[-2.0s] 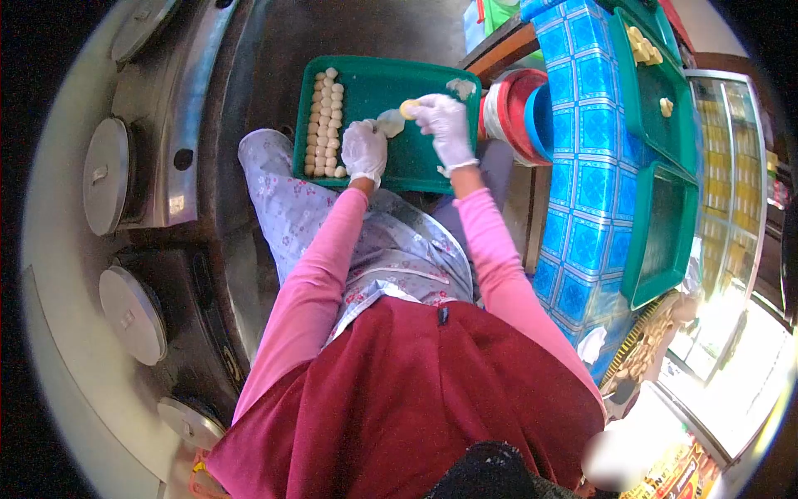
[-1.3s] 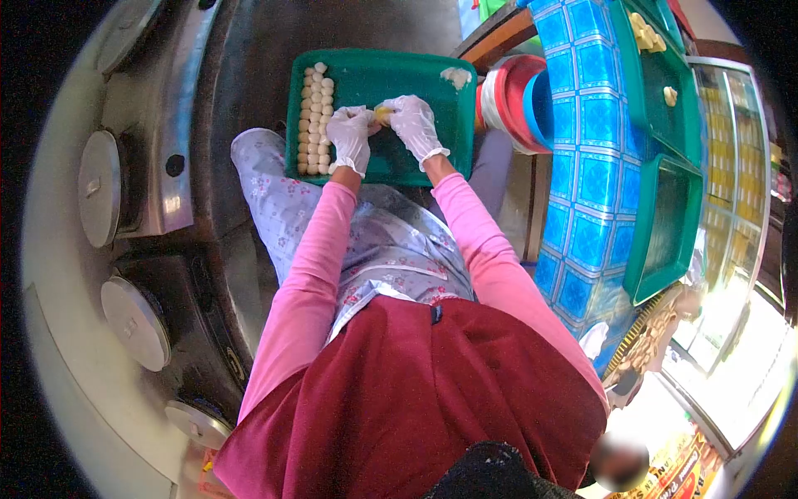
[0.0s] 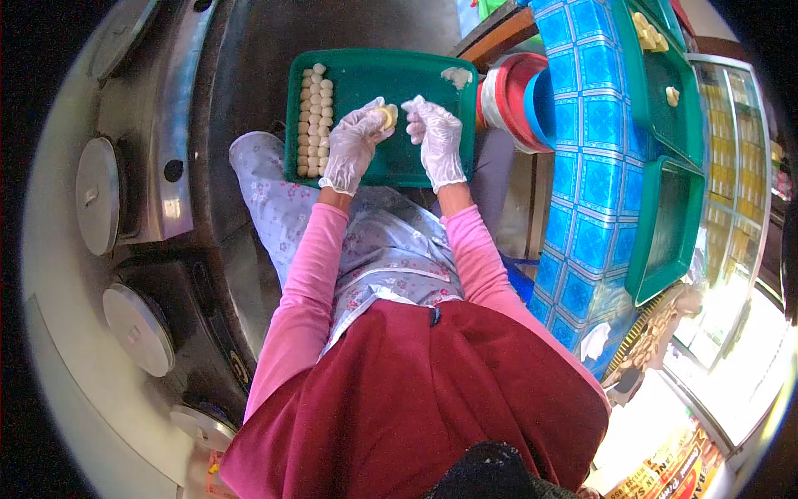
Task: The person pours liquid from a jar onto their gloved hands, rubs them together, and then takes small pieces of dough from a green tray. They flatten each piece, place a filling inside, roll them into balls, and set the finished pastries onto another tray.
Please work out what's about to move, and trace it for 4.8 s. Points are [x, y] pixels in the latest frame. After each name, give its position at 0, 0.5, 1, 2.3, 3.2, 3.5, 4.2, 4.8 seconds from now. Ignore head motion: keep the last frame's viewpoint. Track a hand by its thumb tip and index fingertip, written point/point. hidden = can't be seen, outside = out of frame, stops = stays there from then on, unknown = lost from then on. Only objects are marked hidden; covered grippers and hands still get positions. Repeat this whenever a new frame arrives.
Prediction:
pale dough piece: [390, 117] [387, 117] [401, 132] [408, 147] [405, 141] [398, 134] [404, 138] [380, 138]
yellow filling piece: [387, 117] [387, 113] [401, 129] hidden hidden [400, 131] [405, 134] [382, 135]
left hand: [378, 113]/[384, 104] [382, 115]/[379, 109] [394, 126]/[400, 108] [398, 132]/[406, 128] [405, 127]/[413, 117] [387, 122]/[397, 111] [407, 138]/[407, 125] [377, 132]/[380, 118]
right hand: [407, 104]/[401, 109] [395, 122]/[397, 111] [424, 117]/[414, 117] [449, 129]/[412, 125] [420, 112]/[392, 109] [425, 136]/[420, 129] [423, 129]/[416, 134] [439, 160]/[441, 162]

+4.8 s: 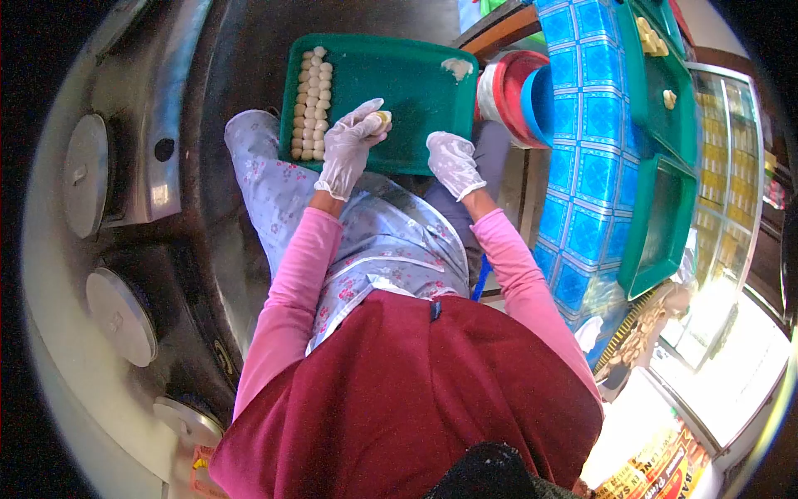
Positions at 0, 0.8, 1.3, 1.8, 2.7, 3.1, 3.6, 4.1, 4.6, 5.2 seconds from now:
pale dough piece: [379, 122] [394, 128] [397, 130] [407, 133] [415, 134] [410, 135] [412, 135] [415, 135] [407, 121] [403, 123]
yellow filling piece: [382, 120] [397, 125] [398, 126] [412, 130] hidden hidden hidden hidden hidden hidden
left hand: [377, 116]/[380, 103] [384, 122]/[392, 112] [396, 129]/[399, 115] [405, 131]/[410, 120] [411, 131]/[418, 119] [410, 134]/[417, 125] [407, 134]/[416, 119] [411, 103]/[428, 95] [376, 100]/[412, 99] [406, 128]/[396, 106]
right hand: [435, 149]/[438, 151] [434, 158]/[434, 160] [412, 135]/[412, 125] [427, 129]/[426, 119] [427, 136]/[427, 118] [428, 130]/[417, 123] [410, 128]/[408, 118] [456, 110]/[435, 82] [410, 131]/[414, 116] [415, 131]/[412, 114]

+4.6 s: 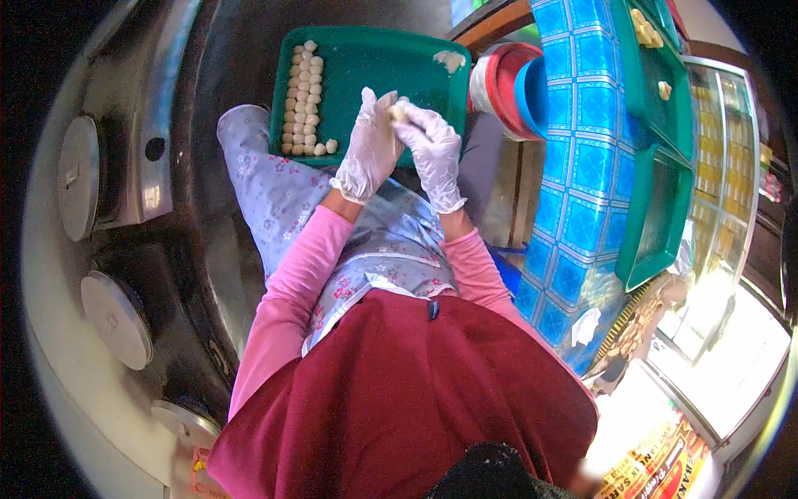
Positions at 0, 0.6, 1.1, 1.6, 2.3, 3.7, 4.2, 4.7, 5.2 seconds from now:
pale dough piece: [399, 112] [395, 115] [392, 116] [398, 115] [404, 127] [405, 116] [399, 130] [386, 107] [388, 118]
left hand: [368, 92]/[403, 91] [398, 120]/[388, 98] [393, 117]/[388, 102] [395, 114]/[395, 99] [394, 116]/[400, 105] [376, 105]/[390, 98] [386, 114]/[399, 114] [375, 109]/[389, 100] [378, 107]/[388, 103]
right hand: [402, 122]/[406, 107] [407, 122]/[404, 106] [403, 120]/[403, 106] [415, 115]/[413, 108] [413, 121]/[414, 118] [407, 114]/[407, 104] [400, 126]/[397, 109] [420, 111]/[416, 88] [402, 117]/[395, 103]

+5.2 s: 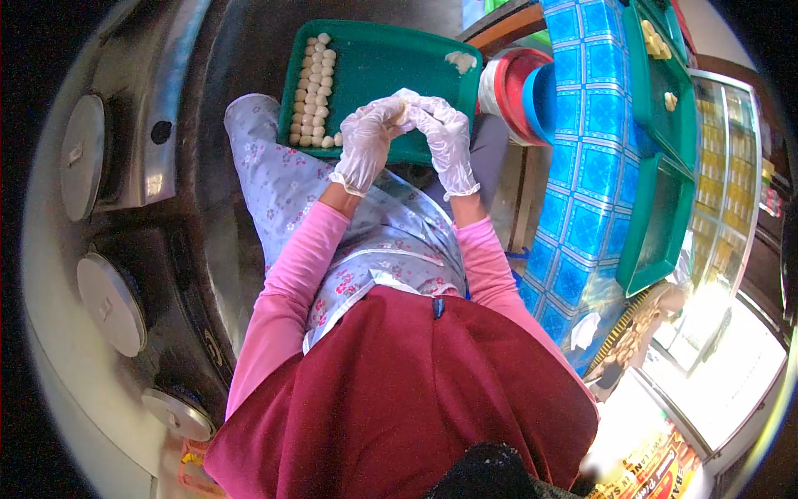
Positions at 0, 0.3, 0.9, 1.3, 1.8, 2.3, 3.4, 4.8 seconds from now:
pale dough piece: [399, 114] [400, 115] [409, 120] [403, 119] hidden hidden [660, 184] hidden
small dough scrap: hidden hidden hidden hidden hidden hidden [465, 127] [408, 91]
left hand: [390, 101]/[400, 99] [401, 107]/[403, 98] [404, 107]/[411, 97] [396, 101]/[409, 102] [404, 115]/[402, 102] [407, 105]/[414, 108] [310, 66]/[365, 65] [346, 121]/[348, 106]
right hand: [414, 113]/[408, 99] [414, 115]/[409, 101] [422, 107]/[414, 97] [407, 135]/[408, 103] [413, 113]/[408, 112] [427, 109]/[422, 109] [668, 188]/[663, 179] [403, 92]/[403, 97]

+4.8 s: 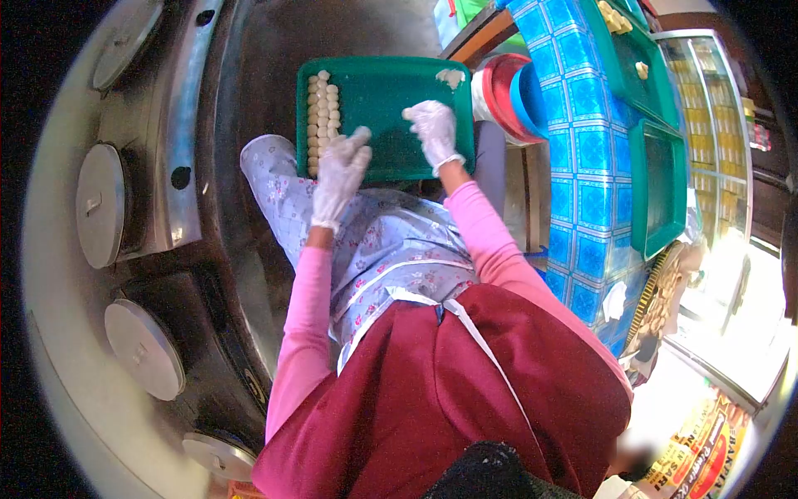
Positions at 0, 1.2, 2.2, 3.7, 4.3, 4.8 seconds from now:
pale dough piece: hidden hidden [347, 84] hidden hidden [397, 132]
small dough scrap: [408, 114] hidden hidden [443, 131] stops
left hand: [361, 147]/[360, 133] [363, 141]/[358, 130] [358, 145]/[356, 131] [384, 160]/[386, 153] [385, 160]/[386, 155] [413, 150]/[396, 117]
right hand: [405, 114]/[406, 119] [404, 105]/[409, 110] [348, 82]/[353, 80] [377, 102]/[354, 78] [371, 103]/[348, 81] [411, 143]/[402, 113]

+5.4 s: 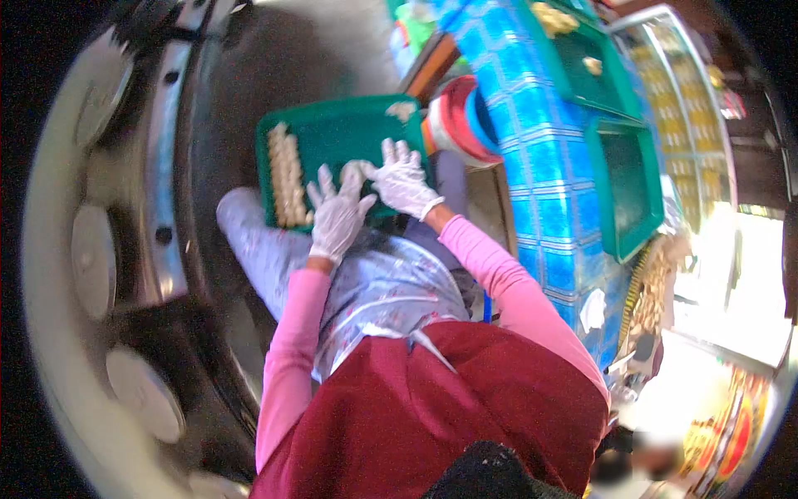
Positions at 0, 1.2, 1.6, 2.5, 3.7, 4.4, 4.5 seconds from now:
pale dough piece: [359, 170] [355, 174] [354, 173] [351, 177] [356, 170] [378, 183] [379, 182]
yellow filling piece: hidden hidden [451, 61] [351, 171] [356, 164] [376, 175] [379, 176]
left hand: [372, 201]/[355, 172] [353, 179]/[344, 188] [352, 175]/[340, 179] [340, 172]/[342, 177] [351, 162]/[344, 157] [374, 176]/[369, 160] [377, 181]/[363, 162]
right hand: [378, 178]/[368, 158] [540, 25]/[550, 25] [464, 65]/[465, 57] [351, 174]/[353, 171] [368, 162]/[366, 161] [383, 168]/[383, 176] [380, 168]/[381, 177]

